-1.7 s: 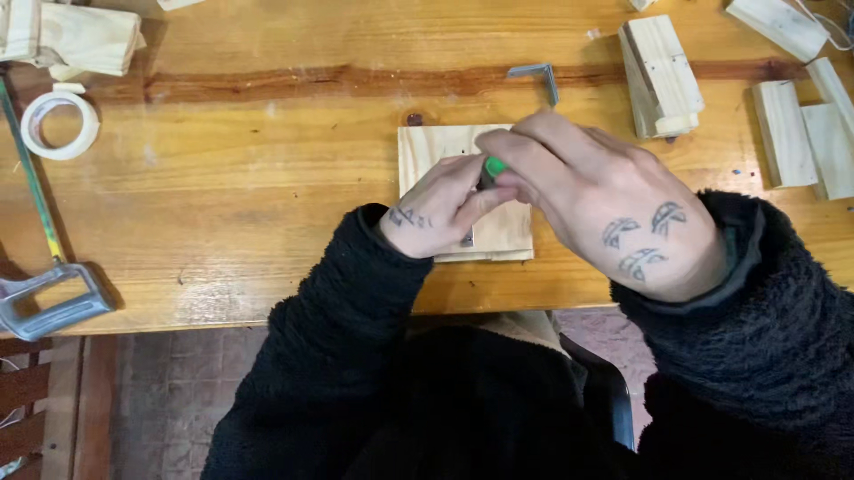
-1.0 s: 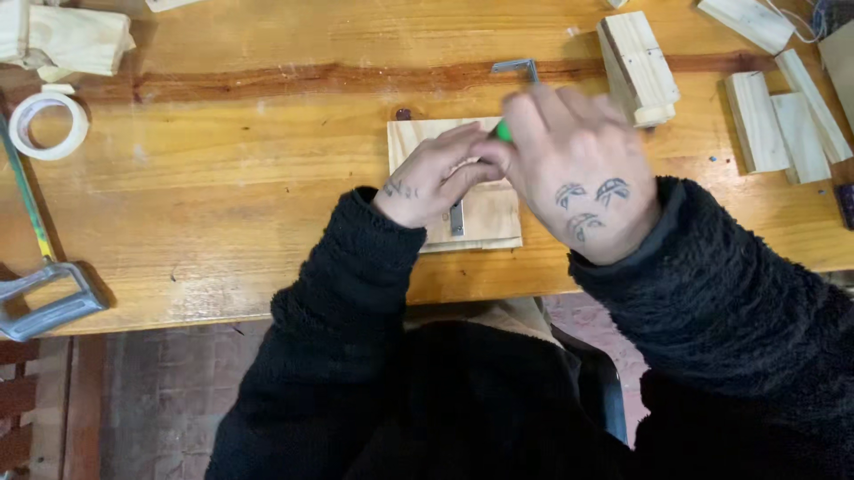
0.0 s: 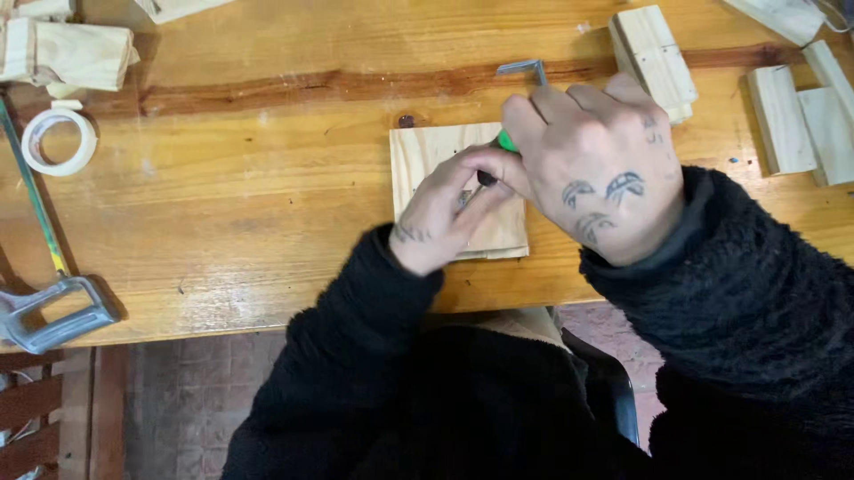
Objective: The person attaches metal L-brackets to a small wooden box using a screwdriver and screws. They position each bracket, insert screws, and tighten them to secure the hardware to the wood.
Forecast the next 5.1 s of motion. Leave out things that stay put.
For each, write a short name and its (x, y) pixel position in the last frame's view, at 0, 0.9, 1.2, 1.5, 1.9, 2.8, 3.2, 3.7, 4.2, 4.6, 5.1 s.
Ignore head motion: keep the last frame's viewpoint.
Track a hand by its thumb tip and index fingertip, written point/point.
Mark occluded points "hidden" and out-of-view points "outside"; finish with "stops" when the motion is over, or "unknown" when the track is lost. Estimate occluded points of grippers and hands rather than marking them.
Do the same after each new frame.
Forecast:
green and black screwdriver: (496, 155) (687, 223) (668, 215) stops
small wooden board with L-bracket: (491, 229) (476, 224) (471, 227) (479, 257) (472, 270) (483, 241) (495, 243) (484, 260) (479, 258) stops
left hand: (511, 187)/(513, 163) (455, 260)/(433, 205) (455, 267)/(434, 213) (461, 290)/(441, 252) (471, 299)/(448, 260) (467, 256)/(460, 237) (463, 255)/(465, 234) (451, 270)/(457, 247) (441, 271)/(452, 244) (445, 266)/(454, 242) (449, 256)/(455, 240)
right hand: (453, 159)/(542, 143) (700, 255)/(729, 263) (669, 244)/(701, 253) (534, 295)/(542, 274) (488, 276)/(473, 262) (489, 243)/(476, 220) (544, 218)/(537, 205) (534, 237)/(525, 223) (489, 213)/(483, 206) (469, 217)/(468, 205) (467, 213)/(469, 207)

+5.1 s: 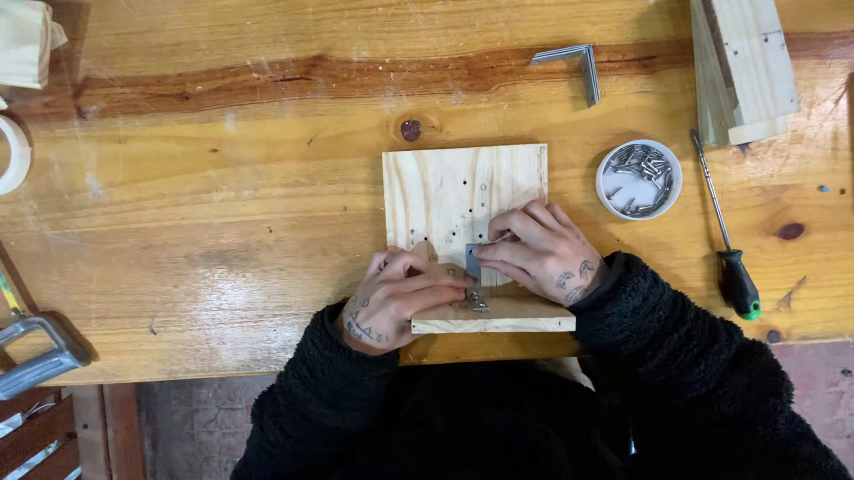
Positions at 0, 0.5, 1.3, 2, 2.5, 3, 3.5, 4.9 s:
right hand: (481, 262)/(484, 254) (477, 255)/(484, 252) (484, 266)/(489, 261) (614, 187)/(622, 187) (472, 254)/(468, 248) (473, 270)/(475, 266) (635, 189)/(632, 173) (628, 166)/(629, 175)

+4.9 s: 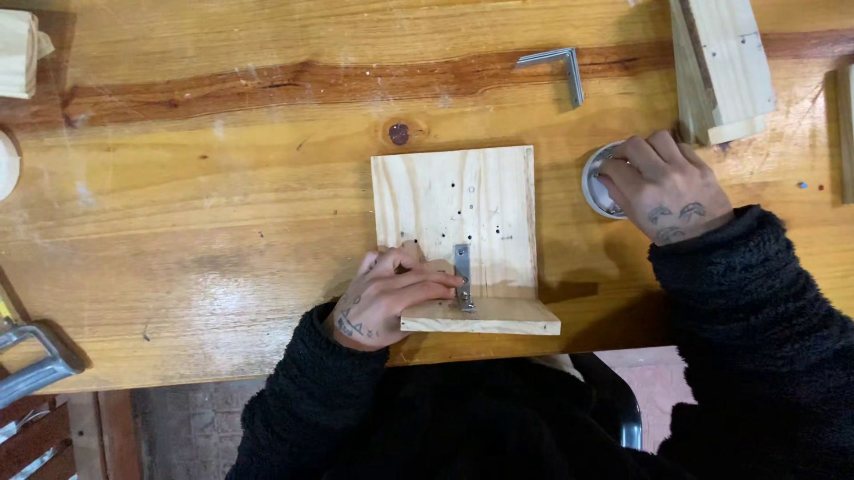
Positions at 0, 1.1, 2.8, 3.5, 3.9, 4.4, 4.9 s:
green and black screwdriver: outside outside (727, 276) (721, 289) (528, 294) (410, 394) (371, 422)
small wooden board with L-bracket: (480, 319) (458, 303) (439, 403) stops
left hand: (445, 312)/(452, 294) (443, 310)/(444, 296) (463, 292)/(463, 283) (469, 291)/(467, 280) (467, 289)/(478, 277) (464, 280)/(440, 280) (472, 280)/(481, 251)
right hand: (611, 165)/(613, 174) (463, 280)/(461, 277) (693, 293)/(727, 269) (847, 335)/(781, 277) (581, 298)/(574, 231) (478, 364)/(396, 378) (395, 343)/(413, 286)

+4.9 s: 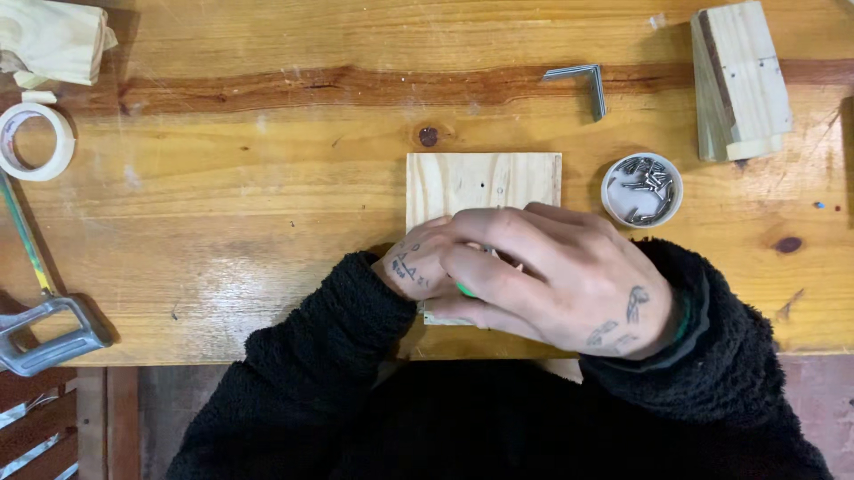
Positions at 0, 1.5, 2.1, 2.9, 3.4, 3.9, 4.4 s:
green and black screwdriver: (467, 287) (529, 294) (529, 295) (517, 329) (499, 308) (502, 319) (512, 336)
left hand: (493, 277)/(501, 251) (484, 288)/(496, 274) (485, 287)/(494, 275) (487, 284)/(489, 280) stops
right hand: (432, 309)/(453, 253) (542, 341)/(514, 293) (528, 341)/(505, 300) (509, 385)/(520, 330) (521, 373)/(509, 325) (523, 375)/(511, 335) (537, 375)/(509, 340)

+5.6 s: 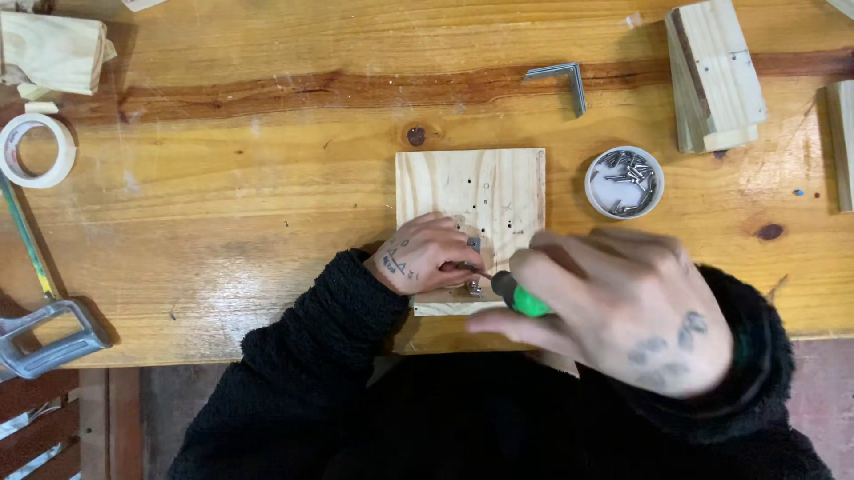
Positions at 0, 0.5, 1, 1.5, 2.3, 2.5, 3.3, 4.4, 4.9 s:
green and black screwdriver: (511, 288) (505, 308) (518, 306) (509, 313) (553, 248) (534, 249) (515, 245) (510, 227) (498, 236)
left hand: (480, 279)/(482, 272) (478, 274)/(481, 270) (481, 275)/(481, 271) (478, 276)/(481, 271) (473, 263)/(469, 234) (473, 258)/(473, 236) (479, 252)/(476, 236) stops
right hand: (472, 339)/(529, 284) (480, 373)/(513, 317) (527, 348)/(524, 316) (572, 369)/(513, 351) (554, 299)/(566, 221) (531, 287)/(533, 222) (513, 261)/(504, 222) (512, 240)/(505, 190) (500, 255)/(480, 195)

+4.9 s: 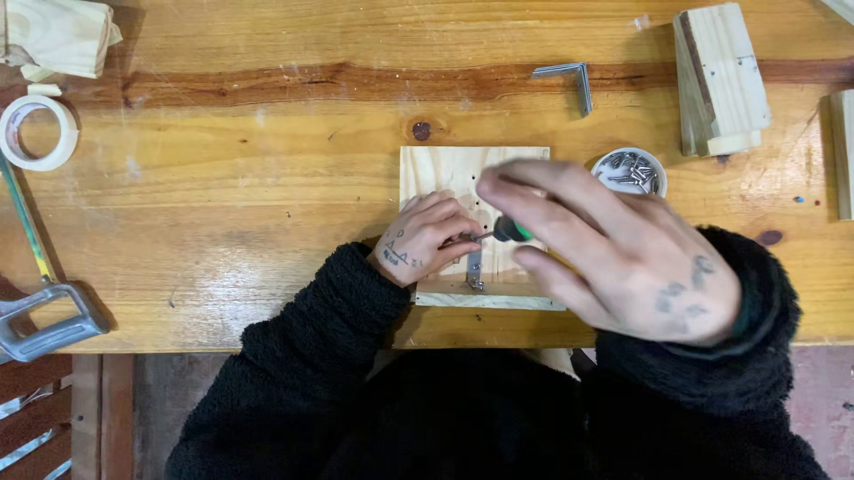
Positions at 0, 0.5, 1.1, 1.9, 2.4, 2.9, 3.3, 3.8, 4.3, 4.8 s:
right hand: (508, 248)/(491, 188) (509, 254)/(484, 226) (502, 265)/(504, 214) (525, 260)/(505, 222) (506, 261)/(505, 216) (492, 259)/(519, 202) (478, 249)/(527, 199) (504, 234)/(511, 196) (512, 260)/(510, 210) (503, 270)/(479, 232)

